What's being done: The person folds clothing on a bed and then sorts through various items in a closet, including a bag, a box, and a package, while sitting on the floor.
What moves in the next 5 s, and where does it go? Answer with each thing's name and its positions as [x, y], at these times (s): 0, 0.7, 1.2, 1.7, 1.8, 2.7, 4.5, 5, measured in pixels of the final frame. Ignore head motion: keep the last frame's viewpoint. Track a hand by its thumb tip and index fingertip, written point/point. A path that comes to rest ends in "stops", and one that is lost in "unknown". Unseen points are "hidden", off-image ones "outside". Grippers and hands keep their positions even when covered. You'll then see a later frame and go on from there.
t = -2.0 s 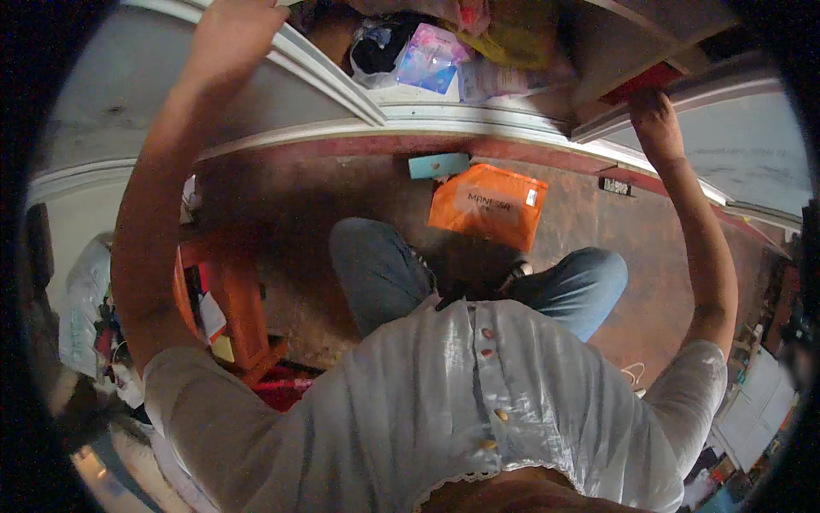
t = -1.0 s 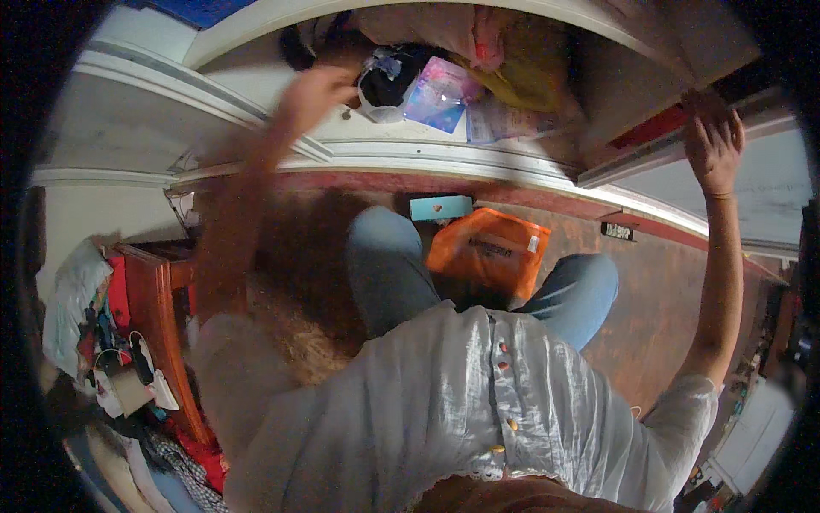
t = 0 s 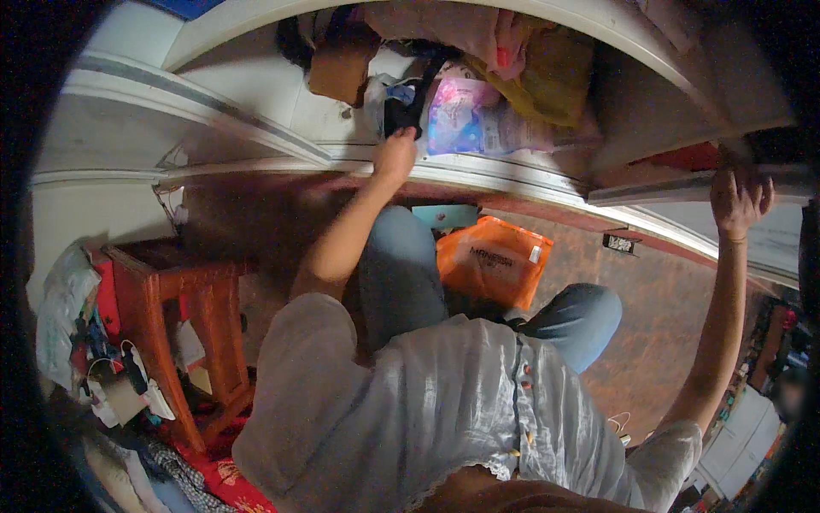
translucent plastic bag of dark socks: [398, 109] [406, 133] [404, 137] [399, 135] [399, 134] [387, 152] [503, 154] [444, 142]
pink and blue packet: [457, 115] [457, 115] [457, 115] [457, 115] [457, 115] [431, 123] [383, 160] [408, 177]
left hand: [409, 144]/[411, 131] [413, 79]/[409, 79] [379, 131]/[378, 137] [439, 184]/[431, 178] [406, 168]/[397, 164] [372, 176]/[371, 179] [370, 160]/[364, 150] [391, 173]/[397, 160]
right hand: [730, 166]/[725, 152] [717, 145]/[714, 132] [725, 156]/[724, 143] [426, 197]/[418, 162] [422, 185]/[418, 168] [425, 146]/[430, 141] [531, 156]/[529, 153] [456, 184]/[449, 172]

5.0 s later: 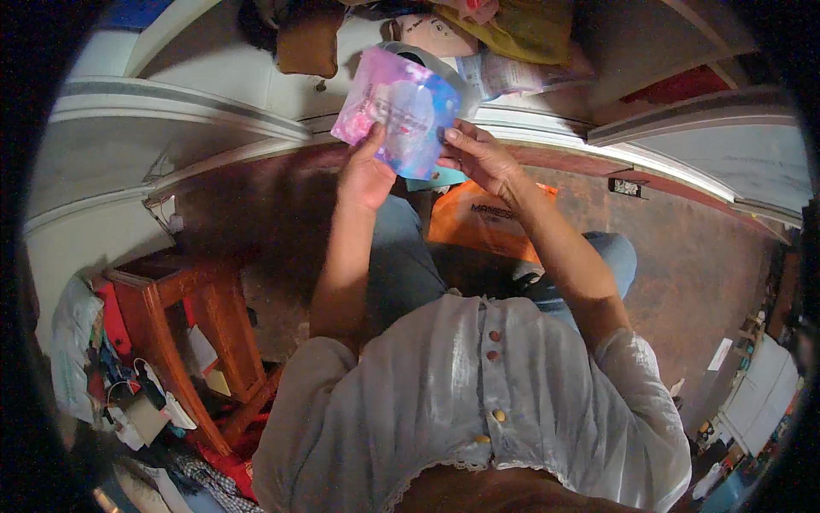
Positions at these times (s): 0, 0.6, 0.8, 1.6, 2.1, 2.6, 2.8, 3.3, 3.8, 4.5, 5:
pink and blue packet: [396, 113] [446, 124] [454, 117] [533, 149] [538, 149] [522, 159] [557, 144] [510, 244] [509, 214] [509, 215] [546, 214]
teal box: [437, 178] [437, 178] [437, 178] [437, 178] [437, 178] [437, 178] [437, 178] [449, 177] [450, 173] [475, 179] [491, 180]
flat orange package: [488, 221] [488, 221] [488, 221] [488, 221] [488, 221] [488, 221] [488, 221] [488, 221] [488, 221] [496, 235] [530, 201]
left hand: [380, 126]/[386, 114] [389, 117]/[423, 101] [415, 108]/[435, 101] [498, 129]/[497, 123] [489, 168]/[488, 164] [482, 162]/[482, 160] [433, 163]/[431, 149] [426, 187]/[428, 156] [422, 188]/[422, 165] [459, 208]/[455, 191] [470, 221]/[476, 206]
right hand: [451, 130]/[442, 121] [487, 155]/[474, 138] [499, 167]/[481, 149] [537, 137]/[531, 130] [554, 129]/[549, 124] [530, 148]/[526, 143] [555, 163]/[554, 161] [518, 238]/[514, 234] [521, 221]/[518, 216] [507, 198]/[514, 189] [530, 190]/[520, 182]

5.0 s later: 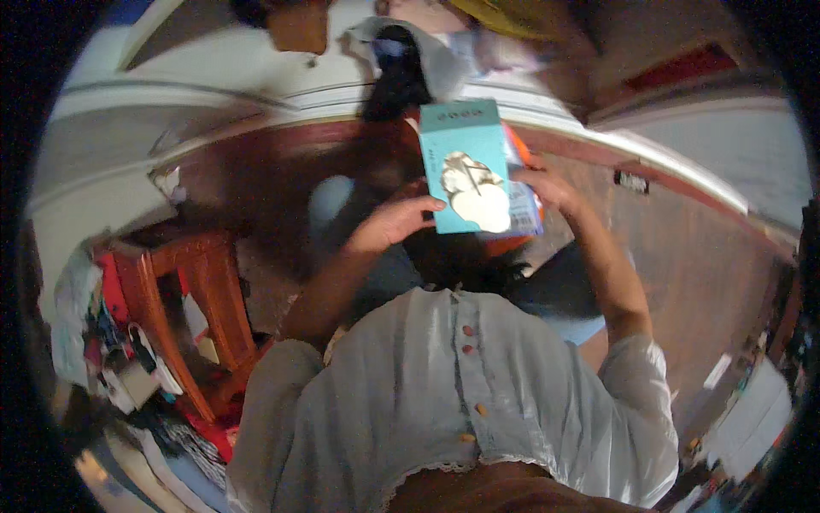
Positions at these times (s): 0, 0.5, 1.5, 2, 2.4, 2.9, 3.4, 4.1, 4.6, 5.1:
translucent plastic bag of dark socks: [404, 62] [404, 62] [391, 69] [392, 83] [236, 208] [131, 295] [130, 302] stops
pink and blue packet: [523, 209] [449, 236] hidden hidden [146, 356] hidden hidden hidden hidden hidden
teal box: [465, 167] [421, 160] [141, 346] stops
flat orange package: [510, 192] [365, 164] [170, 360] stops
brown leather purse: [299, 26] [299, 26] [299, 26] [299, 26] [299, 26] [299, 26] [299, 26] [312, 20] [357, 56] [393, 59]
left hand: [437, 211]/[448, 194] [401, 204]/[411, 178] [216, 199]/[212, 195] [415, 100]/[425, 99] [245, 212]/[242, 209] [144, 284]/[124, 300] [219, 208]/[202, 196] [311, 20]/[272, 28] [353, 55]/[351, 51] [372, 40]/[354, 40]
right hand: [511, 181]/[502, 171] [443, 168]/[434, 152] [431, 99]/[462, 65] [423, 130]/[415, 113] [377, 191]/[359, 177] [436, 179]/[417, 165] unknown

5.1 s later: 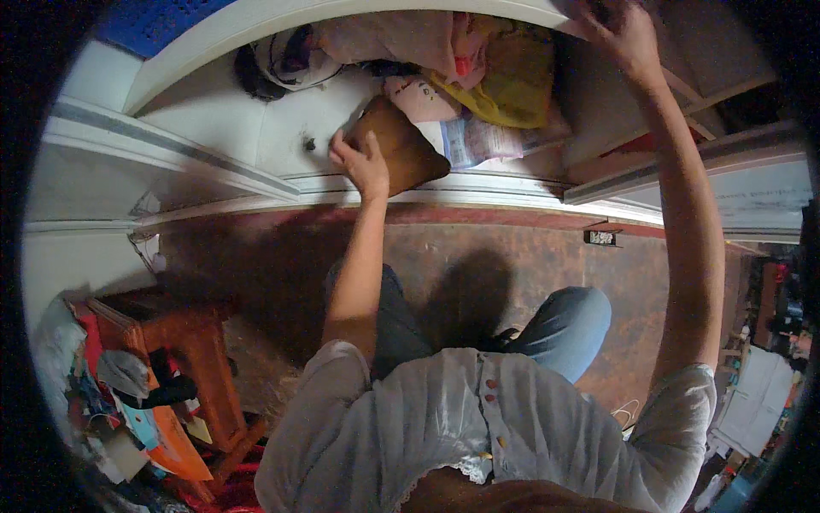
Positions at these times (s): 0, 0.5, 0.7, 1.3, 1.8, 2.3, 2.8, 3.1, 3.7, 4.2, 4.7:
brown leather purse: [397, 149] [411, 168] stops
cream tote bag with red handles: [397, 41] [390, 40] [357, 59] [324, 133] [334, 143] [347, 148] [340, 161] [326, 175] [469, 256] [505, 257] [483, 262]
left hand: [378, 129]/[360, 128] [408, 33]/[404, 29] [341, 67]/[345, 70] [328, 194]/[335, 205] [325, 196]/[257, 184] [273, 191]/[264, 177] [243, 199]/[255, 194] [227, 215]/[238, 205] [407, 304]/[407, 297] [486, 327]/[487, 324] [477, 331]/[476, 332]
right hand: [575, 2]/outside [580, 6]/outside [566, 2]/outside [370, 146]/[407, 73] [405, 158]/[400, 144] [418, 157]/[420, 147] [422, 132]/[446, 111] [406, 142]/[401, 143] [539, 168]/[527, 155] [547, 195]/[544, 194] [506, 231]/[507, 210]

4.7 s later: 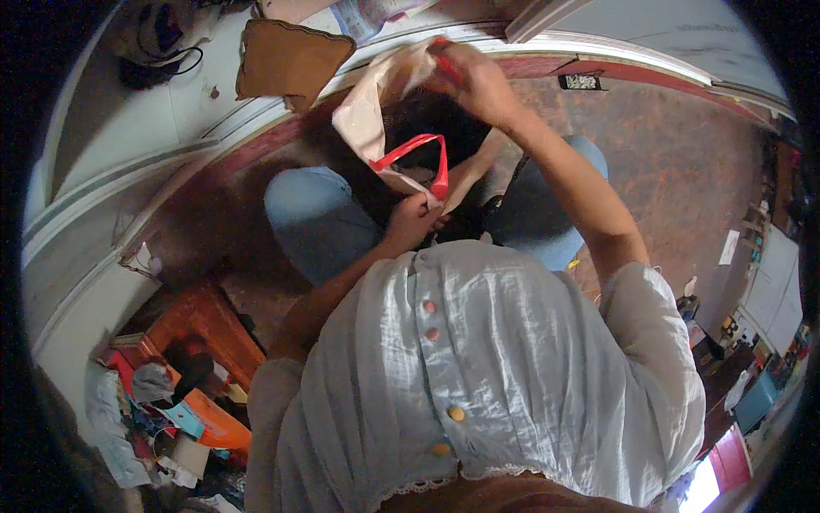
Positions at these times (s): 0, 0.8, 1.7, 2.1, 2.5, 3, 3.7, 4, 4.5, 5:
cream tote bag with red handles: [420, 128] [435, 118] [428, 122] stops
folded black garment: [436, 128] [446, 100] [602, 18] [600, 75] [638, 121] [694, 255] [558, 216] stops
black and white striped garment: [451, 107] [451, 107] [451, 107] [451, 107] [451, 107] [448, 117] [426, 92] [486, 86] [597, 97] [600, 108]
left hand: [441, 208]/[442, 210] [427, 113]/[416, 88] [433, 58]/[412, 23] [432, 92]/[441, 48] [429, 108]/[430, 101] [426, 143]/[417, 111] [413, 77]/[421, 70] [478, 65]/[494, 55] [411, 158]/[414, 138] [413, 144]/[408, 133]
right hand: [441, 87]/[433, 62] [451, 138]/[447, 109] unknown

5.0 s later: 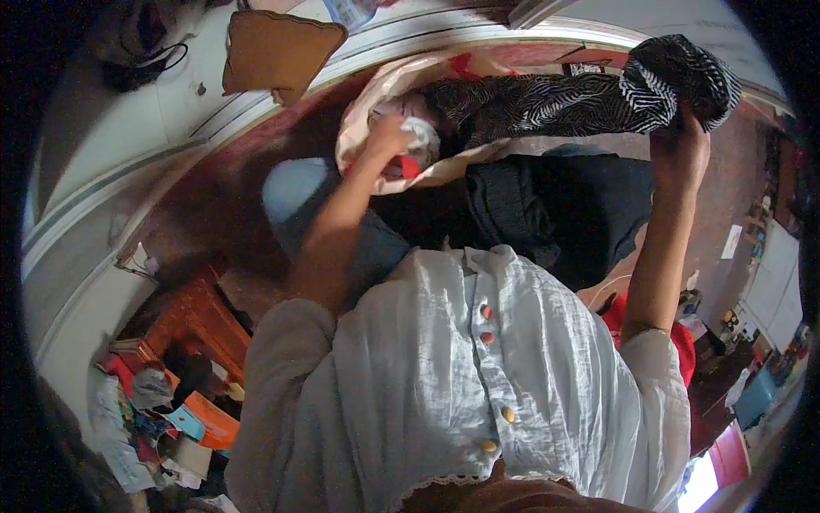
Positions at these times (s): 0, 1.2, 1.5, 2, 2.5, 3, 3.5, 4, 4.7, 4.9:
cream tote bag with red handles: [413, 126] [437, 103] [487, 116] [725, 334] hidden hidden hidden hidden hidden hidden
folded black garment: [561, 214] [555, 215] [560, 229] [640, 356] [616, 502] hidden hidden hidden hidden hidden
black and white striped garment: [609, 99] [440, 90] hidden hidden hidden hidden hidden hidden hidden hidden
pale purple printed plastic package: [355, 12] [355, 12] [355, 12] [355, 12] [355, 12] [355, 12] [355, 12] [355, 12] [407, 89] [343, 110]
left hand: [409, 135]/[404, 124] [371, 118]/[349, 90] [478, 149]/[486, 140] [586, 46]/[594, 15] [540, 33]/[547, 10] outside unknown
right hand: [668, 107]/[674, 89] [526, 191]/[509, 158] [519, 181]/[505, 158] [682, 317]/[697, 307] [640, 438]/[644, 439] [724, 159]/[738, 114] [558, 135]/[550, 101] outside outside outside

